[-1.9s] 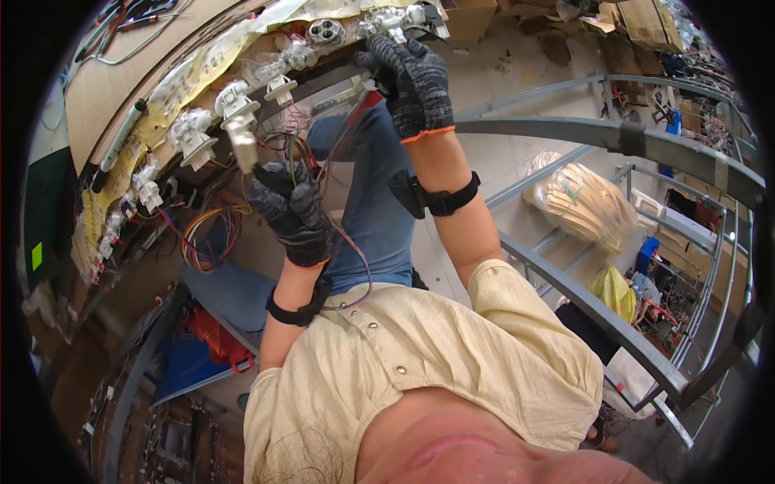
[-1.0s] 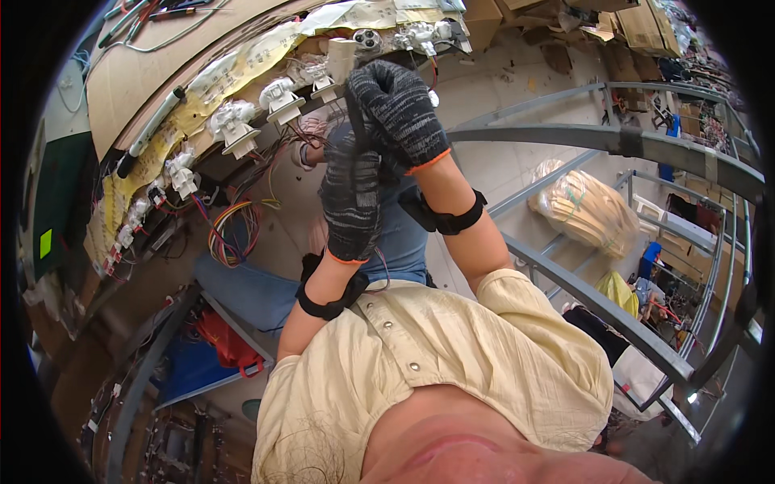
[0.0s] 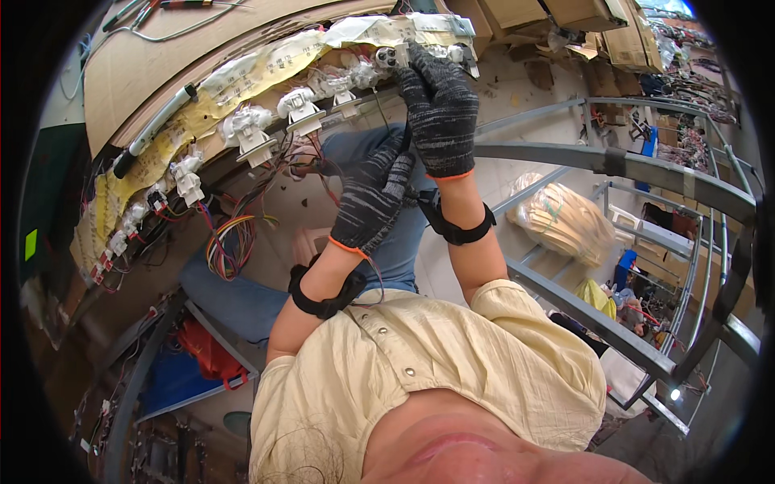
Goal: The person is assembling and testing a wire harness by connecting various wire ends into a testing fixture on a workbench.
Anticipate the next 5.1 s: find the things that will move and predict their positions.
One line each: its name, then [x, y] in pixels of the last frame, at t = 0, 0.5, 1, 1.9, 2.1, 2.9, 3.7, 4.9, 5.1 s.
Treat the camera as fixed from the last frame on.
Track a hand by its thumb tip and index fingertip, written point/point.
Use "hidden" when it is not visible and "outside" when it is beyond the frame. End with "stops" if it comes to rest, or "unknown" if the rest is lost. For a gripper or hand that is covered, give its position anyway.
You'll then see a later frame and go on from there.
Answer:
multicolored wire harness: [272, 194] [247, 226] [269, 194] [235, 226] [238, 230] [232, 229] [237, 217] [224, 234] [221, 234]
left hand: [400, 160]/[402, 140] [409, 181]/[404, 155] [176, 224]/[187, 215] [158, 213]/[157, 216] [167, 214]/[161, 217] [197, 265]/[190, 262] [213, 267]/[207, 261] [125, 254]/[127, 241] [128, 244]/[136, 238]
right hand: [408, 75]/[412, 52] [390, 69]/[389, 55] [407, 48]/[410, 35] [397, 46]/[401, 38] [405, 57]/[404, 44] [409, 106]/[408, 84] [380, 88]/[384, 67] [381, 88]/[381, 67] [379, 88]/[377, 64]

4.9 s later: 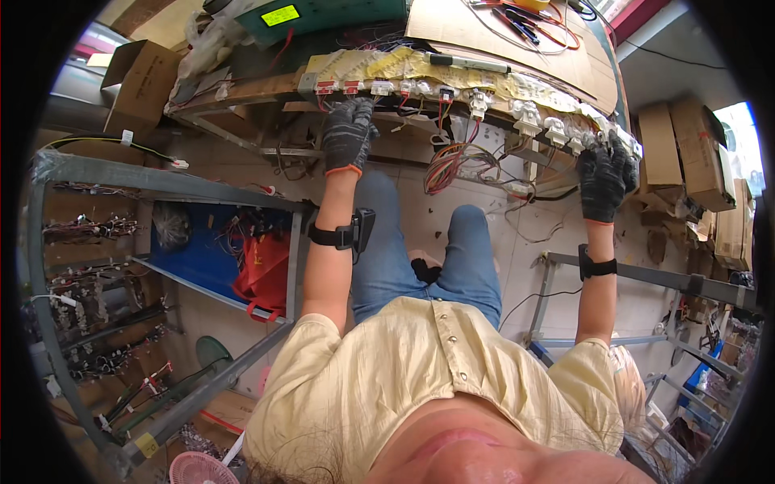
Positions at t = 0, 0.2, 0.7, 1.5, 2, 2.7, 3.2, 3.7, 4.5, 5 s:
marker pen with black cap: [469, 63] [469, 63] [469, 63] [469, 63] [469, 63] [469, 63] [469, 63] [469, 63] [482, 76] [491, 75]
left hand: [368, 103]/[369, 102] [371, 103]/[375, 108] [378, 98]/[385, 106] [385, 95]/[384, 97] [375, 105]/[376, 107] [347, 101]/[351, 93] [350, 99]/[347, 90] [343, 115]/[331, 108] [415, 148]/[414, 137] [446, 101]/[450, 86]
right hand: [591, 157]/[597, 144] [591, 155]/[596, 141] [593, 154]/[598, 146] [591, 154]/[598, 142] [594, 155]/[602, 147] [591, 155]/[596, 143] [591, 154]/[597, 143] [591, 161]/[596, 143] [450, 81]/[466, 85] [455, 69]/[459, 79]

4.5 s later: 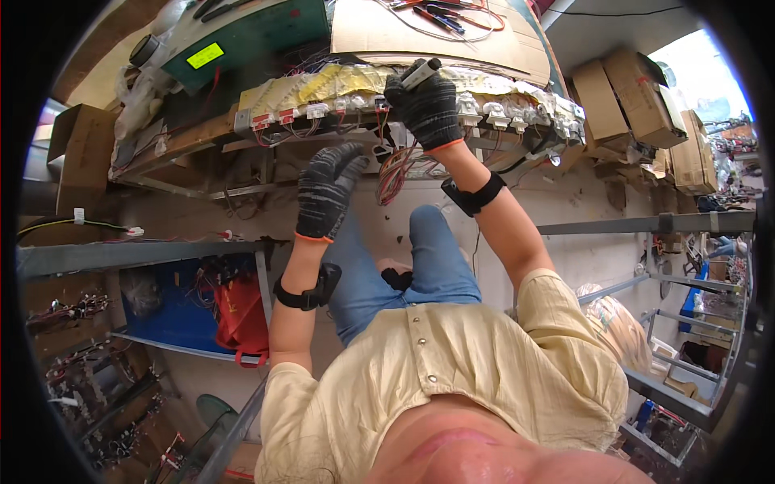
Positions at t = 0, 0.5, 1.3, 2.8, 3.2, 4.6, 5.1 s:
multicolored wire harness: [395, 172] [400, 169] [430, 156] [445, 277] [444, 307] [477, 278] [711, 297]
marker pen with black cap: [417, 76] [424, 74] [410, 26] stops
left hand: [363, 163]/[360, 152] [386, 110]/[387, 94] [382, 156]/[377, 135] [418, 340]/[414, 304] [391, 334]/[391, 313] [511, 312]/[511, 297] unknown
right hand: [385, 88]/[402, 89] [389, 75]/[394, 85] [357, 139]/[360, 136] [484, 153]/[479, 144] [554, 192]/[554, 181] [543, 193]/[551, 173] [643, 395]/[658, 383]

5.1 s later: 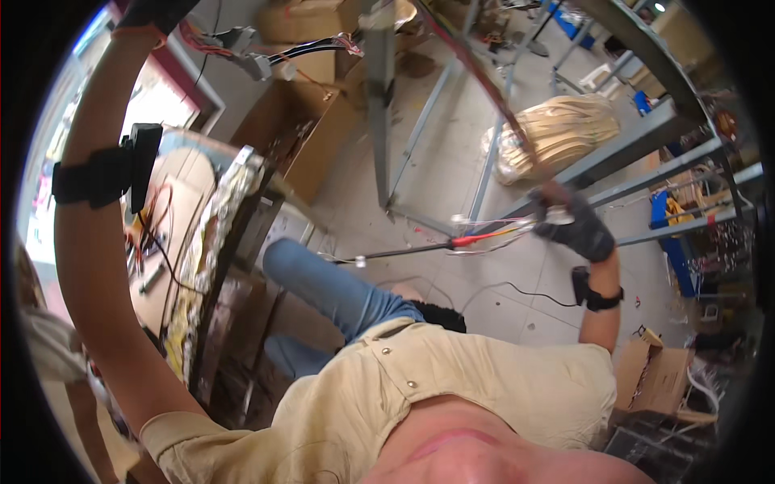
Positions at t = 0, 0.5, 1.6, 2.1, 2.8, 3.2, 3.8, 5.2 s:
multicolored wire harness: [466, 60] outside hidden hidden hidden [370, 23] [370, 23] hidden
multicolored wire harness: hidden hidden hidden hidden [325, 411] [326, 346] [368, 348] [320, 406]
right hand: [552, 218]/[551, 189] [689, 98]/[692, 84] [266, 368]/[263, 375] [269, 372]/[266, 380] [239, 392]/[250, 409] [304, 215]/[290, 226] [430, 209]/[436, 223] [196, 394]/[198, 393]

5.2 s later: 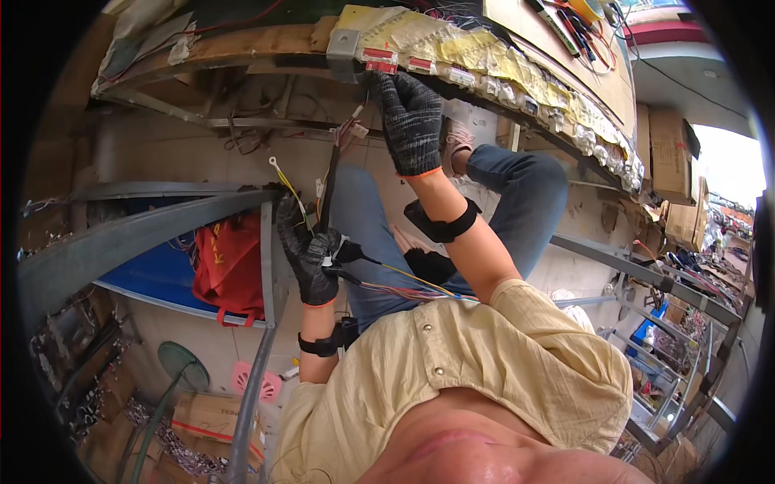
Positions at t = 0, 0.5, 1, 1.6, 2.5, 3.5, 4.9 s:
multicolored wire harness: [387, 284] [387, 275] [388, 269] [403, 270] [409, 261] [420, 255] [439, 270]
left hand: [323, 239]/[292, 207] [336, 229]/[328, 206] [335, 228]/[332, 209] [366, 220]/[362, 202] [368, 206]/[371, 188] [373, 188]/[373, 178] [407, 184]/[426, 192]
right hand: [377, 82]/[369, 83] [371, 79]/[360, 84] [375, 75]/[370, 84] [401, 119]/[401, 105] [398, 135]/[390, 114] [443, 100]/[434, 103] [452, 142]/[443, 157]

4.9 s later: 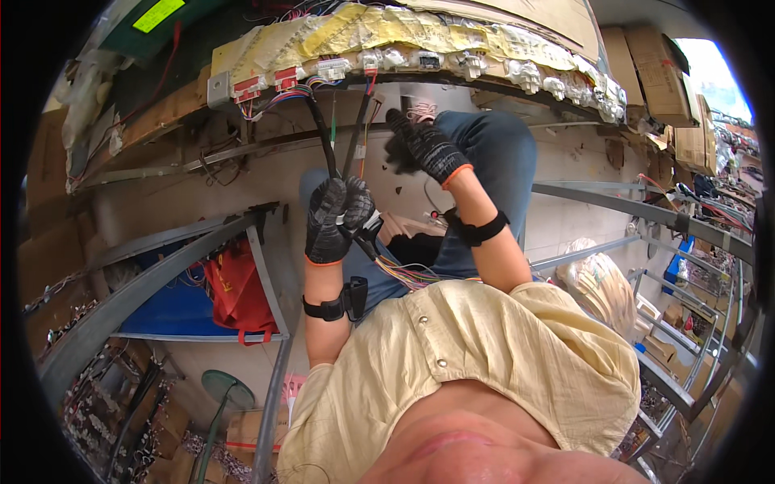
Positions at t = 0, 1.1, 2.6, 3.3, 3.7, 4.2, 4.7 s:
multicolored wire harness: [390, 264] [422, 249] [484, 260] [495, 231] [485, 172] [481, 160] [497, 167]
left hand: [335, 185]/[360, 186] [342, 170]/[344, 152] [477, 282]/[474, 282] [467, 224]/[467, 208] [459, 133]/[447, 125] [459, 108]/[438, 101] [473, 94]/[452, 87]
right hand: [390, 123]/[387, 140] [426, 90]/[392, 112] [469, 301]/[453, 295] [545, 166]/[544, 148] [516, 109]/[516, 94] [537, 130]/[558, 130] [567, 186]/[559, 174]

